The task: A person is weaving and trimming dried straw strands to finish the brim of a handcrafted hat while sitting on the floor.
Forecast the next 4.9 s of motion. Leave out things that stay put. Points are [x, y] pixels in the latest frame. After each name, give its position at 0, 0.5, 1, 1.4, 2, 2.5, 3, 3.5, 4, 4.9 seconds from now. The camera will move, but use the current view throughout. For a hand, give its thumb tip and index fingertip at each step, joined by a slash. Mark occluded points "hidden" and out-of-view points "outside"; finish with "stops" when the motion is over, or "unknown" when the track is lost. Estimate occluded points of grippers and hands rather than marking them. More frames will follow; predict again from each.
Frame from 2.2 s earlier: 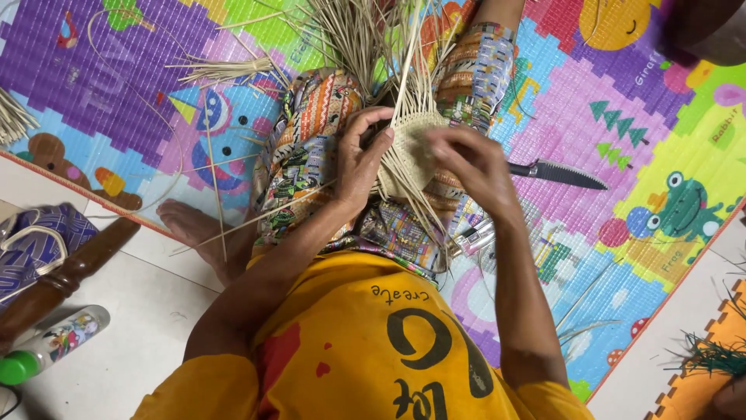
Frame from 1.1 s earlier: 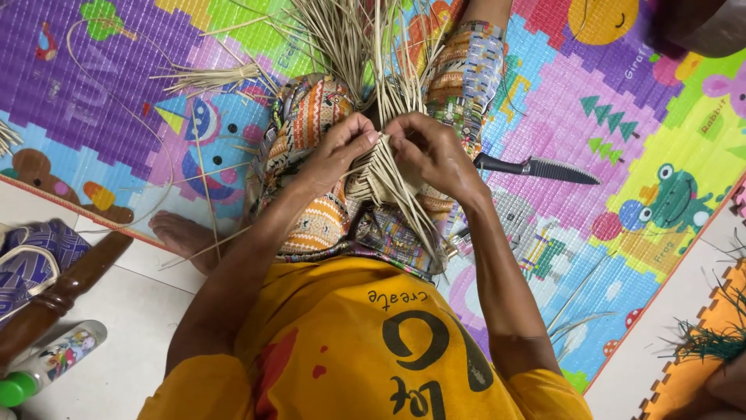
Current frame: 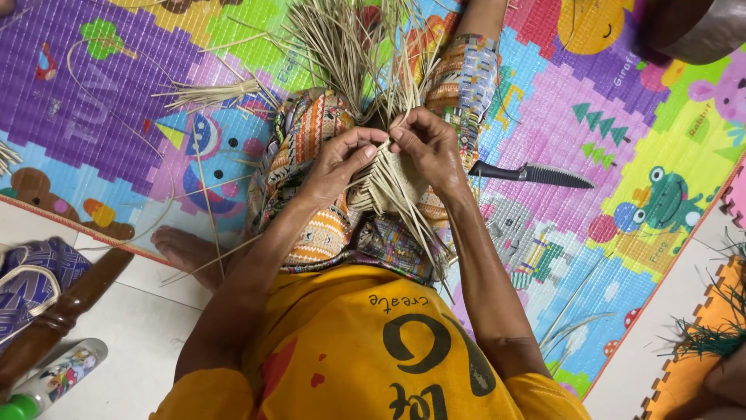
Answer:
partly woven straw hat: [390, 175] [400, 167] [393, 156] [393, 164] [394, 161] [395, 163] [391, 160] [378, 157] [383, 161] [480, 93]
left hand: [376, 147]/[385, 133] [369, 153]/[382, 146] [386, 158]/[356, 125] [391, 184]/[354, 137] [396, 201]/[352, 163] [385, 201]/[337, 166] [380, 198]/[325, 167] [332, 205]/[302, 170] [354, 210]/[329, 173] [507, 148]/[530, 104]
right hand: [393, 131]/[395, 128] [386, 227]/[387, 227] [413, 198]/[401, 192] [419, 148]/[434, 137] [427, 186]/[424, 167] [436, 190]/[431, 169] [434, 190]/[437, 169] [438, 188]/[446, 164] [430, 182]/[436, 164] unknown

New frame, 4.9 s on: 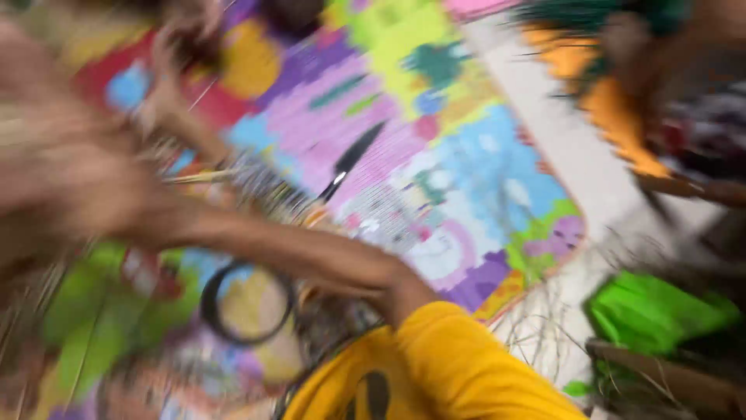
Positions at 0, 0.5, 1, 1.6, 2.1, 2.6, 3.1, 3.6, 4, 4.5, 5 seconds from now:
partly woven straw hat: [232, 193] [212, 118] [274, 246] [269, 251] [263, 246] [246, 242] [243, 244] [241, 249] [236, 250] [241, 253] [267, 244]
left hand: [306, 188]/[284, 147] [254, 208]/[232, 172] [304, 296]/[256, 260] [289, 320]/[247, 264] [258, 292]/[251, 282] [174, 290]/[189, 284] [205, 342]/[211, 333] [209, 382]/[214, 390] [220, 365]/[227, 375] [207, 342]/[207, 337] [253, 239]/[233, 245]

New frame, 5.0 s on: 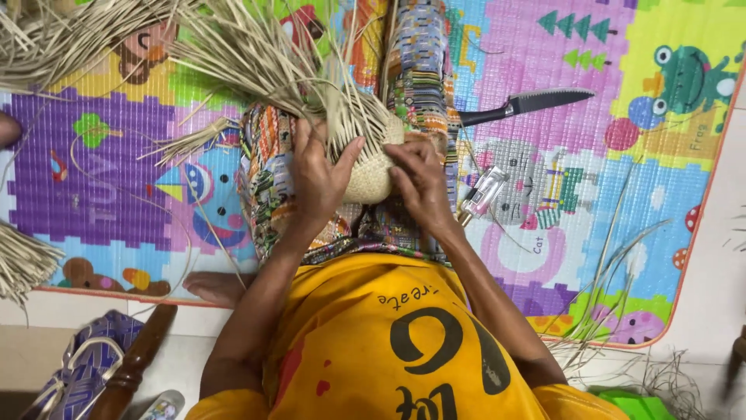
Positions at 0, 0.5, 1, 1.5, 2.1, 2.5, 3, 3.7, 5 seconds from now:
partly woven straw hat: [367, 154] [366, 155] [361, 154] [358, 157] [360, 158] [360, 161] [360, 158] [343, 166] [359, 158]
left hand: [361, 142]/[336, 133] [379, 129]/[356, 108] [339, 126]/[315, 96] [341, 135]/[307, 102] [344, 138]/[320, 100] [347, 141]/[326, 103] [354, 138]/[334, 104] [359, 105]/[312, 60] [339, 187]/[338, 172]
right hand: [391, 168]/[385, 146] [387, 158]/[385, 133] [385, 155]/[370, 139] [353, 132]/[355, 129] [372, 135]/[373, 133] [370, 145]/[367, 137] [374, 156]/[373, 145] [368, 176]/[370, 157] [342, 177]/[350, 141]

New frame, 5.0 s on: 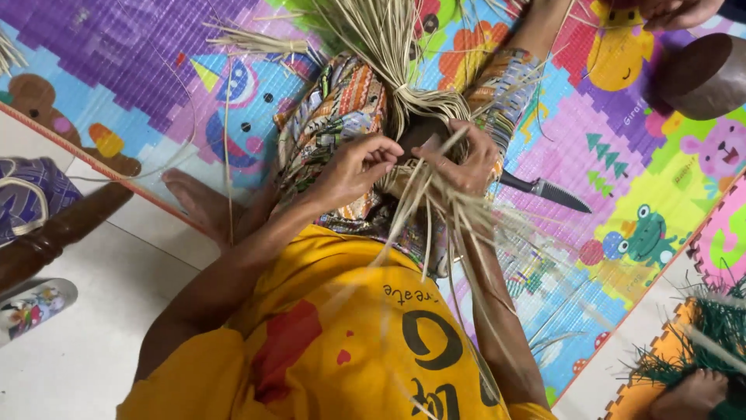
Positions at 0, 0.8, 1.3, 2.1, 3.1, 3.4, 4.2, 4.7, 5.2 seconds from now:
left hand: [386, 167]/[396, 154] [391, 165]/[402, 150] [392, 164]/[400, 154] [392, 163]/[403, 153] [393, 159]/[397, 147] [397, 159]/[405, 153] [399, 166]/[412, 154] [410, 165]/[413, 159] [410, 164]/[413, 158]
right hand: [405, 159]/[430, 133] [404, 151]/[416, 155] [406, 167]/[410, 169] [434, 153]/[438, 137] [403, 158]/[408, 152] [406, 171]/[411, 180] [419, 174]/[421, 176] [414, 184]/[420, 187] [500, 177]/[504, 140]

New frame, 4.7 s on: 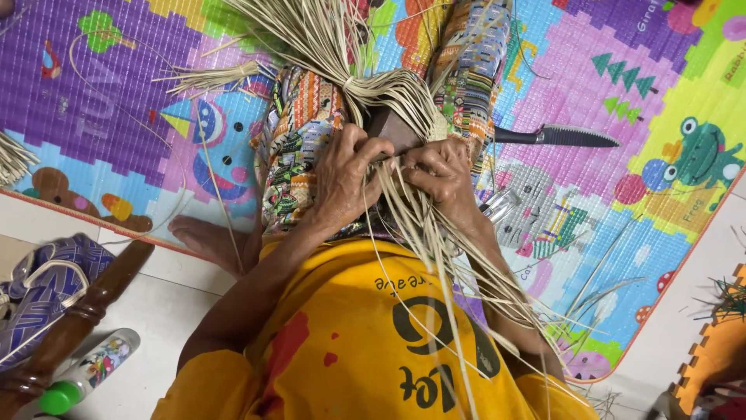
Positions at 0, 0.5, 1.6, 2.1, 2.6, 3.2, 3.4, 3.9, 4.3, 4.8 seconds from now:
left hand: [386, 159]/[387, 152] [389, 157]/[388, 151] [395, 157]/[395, 150] [398, 156]/[395, 147] [399, 152]/[398, 146] [396, 165]/[403, 145] [397, 167]/[406, 149] [380, 163]/[404, 141] [389, 136]/[420, 139] [426, 46]/[425, 53]
right hand: [390, 180]/[400, 180] [473, 155]/[469, 114] [415, 159]/[415, 158] [419, 142]/[418, 140] [415, 143]/[415, 137] [418, 149]/[415, 140] [421, 162]/[417, 152] [420, 144]/[420, 144] [403, 191]/[414, 164] [450, 278]/[442, 294]

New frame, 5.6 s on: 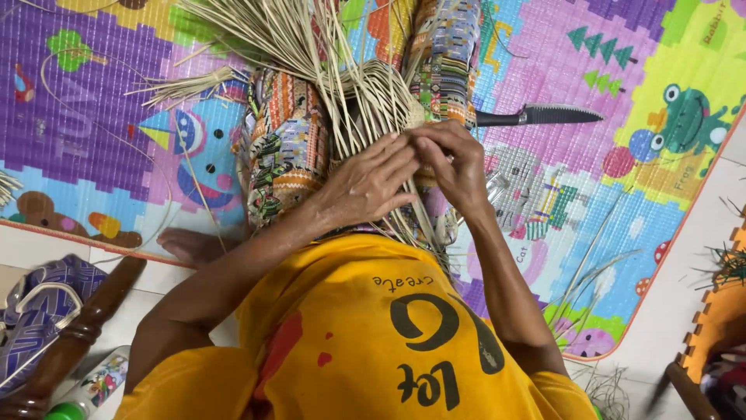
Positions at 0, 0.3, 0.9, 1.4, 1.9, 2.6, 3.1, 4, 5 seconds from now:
left hand: [421, 197]/[416, 163] [403, 200]/[405, 189] [403, 202]/[408, 194] [396, 143]/[401, 140] [202, 24]/[217, 3] [391, 123]/[406, 107] [253, 84]/[247, 82] [375, 127]/[365, 126] [333, 147]/[338, 141]
right hand: [420, 141]/[414, 130] [404, 135]/[401, 130] [406, 129]/[404, 130] [407, 133]/[410, 135] [404, 141]/[405, 135] [407, 134]/[405, 128] [411, 128]/[409, 125] [416, 130]/[408, 122] [398, 128]/[386, 123]

